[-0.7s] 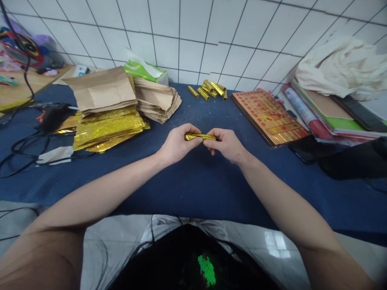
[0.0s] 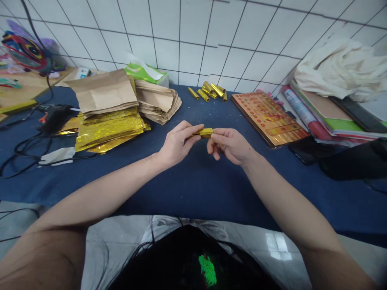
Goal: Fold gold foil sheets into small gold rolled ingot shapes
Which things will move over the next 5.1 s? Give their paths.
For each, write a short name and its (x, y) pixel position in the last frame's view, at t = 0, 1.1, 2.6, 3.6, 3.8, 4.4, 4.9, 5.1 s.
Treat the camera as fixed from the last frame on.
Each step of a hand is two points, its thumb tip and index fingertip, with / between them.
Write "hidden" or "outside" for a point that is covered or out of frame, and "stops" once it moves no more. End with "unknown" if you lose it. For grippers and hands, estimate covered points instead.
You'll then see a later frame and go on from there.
left hand: (198, 136)/(204, 126) (199, 140)/(206, 135) (203, 139)/(202, 133) (204, 137)/(201, 134) (203, 136)/(200, 134) (202, 135)/(199, 135) (200, 133)/(197, 135) (195, 127)/(193, 128)
right hand: (210, 136)/(207, 140) (203, 140)/(211, 125) (204, 138)/(205, 135) (205, 137)/(203, 135) (204, 138)/(203, 136) (207, 135)/(205, 133) (206, 136)/(204, 135) (209, 132)/(209, 128)

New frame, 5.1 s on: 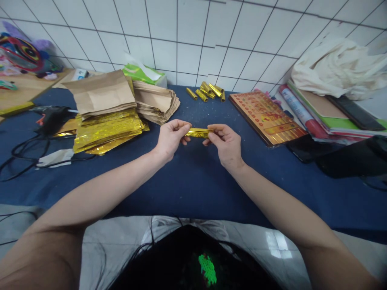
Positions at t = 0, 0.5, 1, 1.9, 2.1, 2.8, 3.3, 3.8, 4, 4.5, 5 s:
small gold foil roll: (198, 132) (198, 131) (197, 132) (199, 131) (198, 131) (201, 133) (200, 131) (196, 134) (197, 131) (219, 98) (217, 94)
left hand: (193, 127)/(191, 128) (199, 137)/(197, 128) (197, 128)/(195, 129) (198, 128)/(195, 128) (196, 130)/(194, 127) (198, 133)/(196, 129) (194, 126)/(193, 128) (191, 122)/(189, 129) (186, 118)/(187, 128) (191, 123)/(192, 132) (192, 126)/(194, 132)
right hand: (207, 132)/(208, 128) (205, 135)/(205, 129) (204, 136)/(204, 131) (205, 133)/(204, 129) (205, 133)/(206, 126) (207, 131)/(205, 130) (209, 129)/(206, 131) (201, 137)/(201, 135) (205, 133)/(205, 135) (224, 102)/(225, 106) unknown

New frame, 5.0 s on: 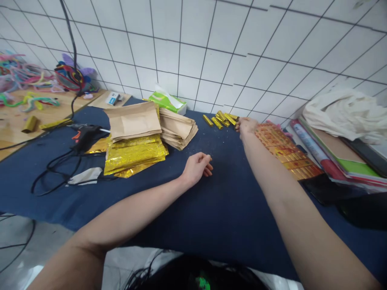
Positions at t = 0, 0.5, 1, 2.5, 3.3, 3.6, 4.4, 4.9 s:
gold foil sheet with brown paper backing: hidden (177, 122) (179, 126) (225, 170) (223, 172) (223, 171) (222, 171) (221, 165)
left hand: (211, 155)/(211, 161) (208, 157)/(211, 162) (210, 159)/(212, 164) (210, 172)/(210, 175) (206, 172)/(204, 172) (208, 171)/(207, 167) (227, 214)/(228, 183) (217, 191)/(219, 172)

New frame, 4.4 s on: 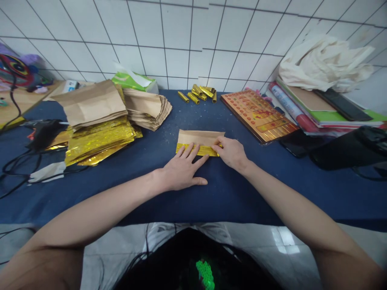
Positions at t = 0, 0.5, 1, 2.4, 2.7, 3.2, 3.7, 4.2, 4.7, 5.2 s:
gold foil sheet with brown paper backing: (200, 143) (198, 138) (201, 139) (201, 140) (200, 145) (195, 144) (192, 143) (193, 144) (184, 165) (183, 170)
left hand: (208, 182)/(207, 155) (196, 163)/(198, 146) (194, 152)/(195, 141) (188, 138)/(185, 145) (189, 137)/(178, 146) (184, 134)/(177, 141) (180, 129)/(175, 136) (181, 132)/(179, 136) (190, 143)/(187, 150) (193, 150)/(188, 155)
right hand: (214, 145)/(214, 147) (206, 154)/(206, 149) (192, 162)/(194, 162) (212, 118)/(216, 123) (208, 126)/(207, 134) (205, 133)/(203, 133) (206, 130)/(205, 138) (203, 134)/(199, 137) (192, 149)/(191, 154) (192, 145)/(203, 154)

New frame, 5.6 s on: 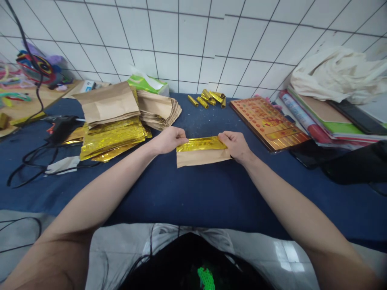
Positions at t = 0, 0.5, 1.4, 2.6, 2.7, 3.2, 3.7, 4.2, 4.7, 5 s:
gold foil sheet with brown paper backing: (203, 151) (200, 148) (200, 149) (200, 141) (200, 142) (201, 143) (201, 142) (202, 140) (197, 155) (195, 155)
left hand: (188, 141)/(182, 145) (187, 138)/(189, 132) (209, 166)/(203, 142) (198, 149)/(200, 148) (197, 146)/(199, 148) (193, 146)/(195, 146) (193, 144)/(195, 144) (196, 145)/(194, 145) (193, 158)/(194, 156) (193, 158)/(193, 149)
right hand: (217, 134)/(222, 144) (211, 137)/(214, 143) (202, 156)/(206, 138) (213, 147)/(209, 151) (214, 144)/(213, 152) (210, 142)/(216, 147) (210, 142)/(212, 146) (209, 137)/(214, 139) (197, 136)/(199, 133) (197, 151)/(197, 143)

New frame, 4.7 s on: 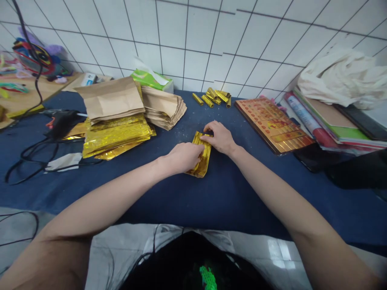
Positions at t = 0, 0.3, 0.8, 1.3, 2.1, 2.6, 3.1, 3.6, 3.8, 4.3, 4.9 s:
left hand: (197, 158)/(199, 155) (197, 158)/(197, 148) (197, 166)/(200, 143) (198, 165)/(197, 142) (199, 165)/(198, 143) stops
right hand: (201, 135)/(204, 133) (202, 152)/(201, 143) (199, 162)/(201, 143) (199, 162)/(202, 143) (202, 160)/(202, 144) (206, 155)/(200, 145) (205, 151)/(199, 150) (205, 149)/(200, 150) (204, 148)/(200, 148) (202, 149)/(197, 142) (201, 151)/(203, 137)

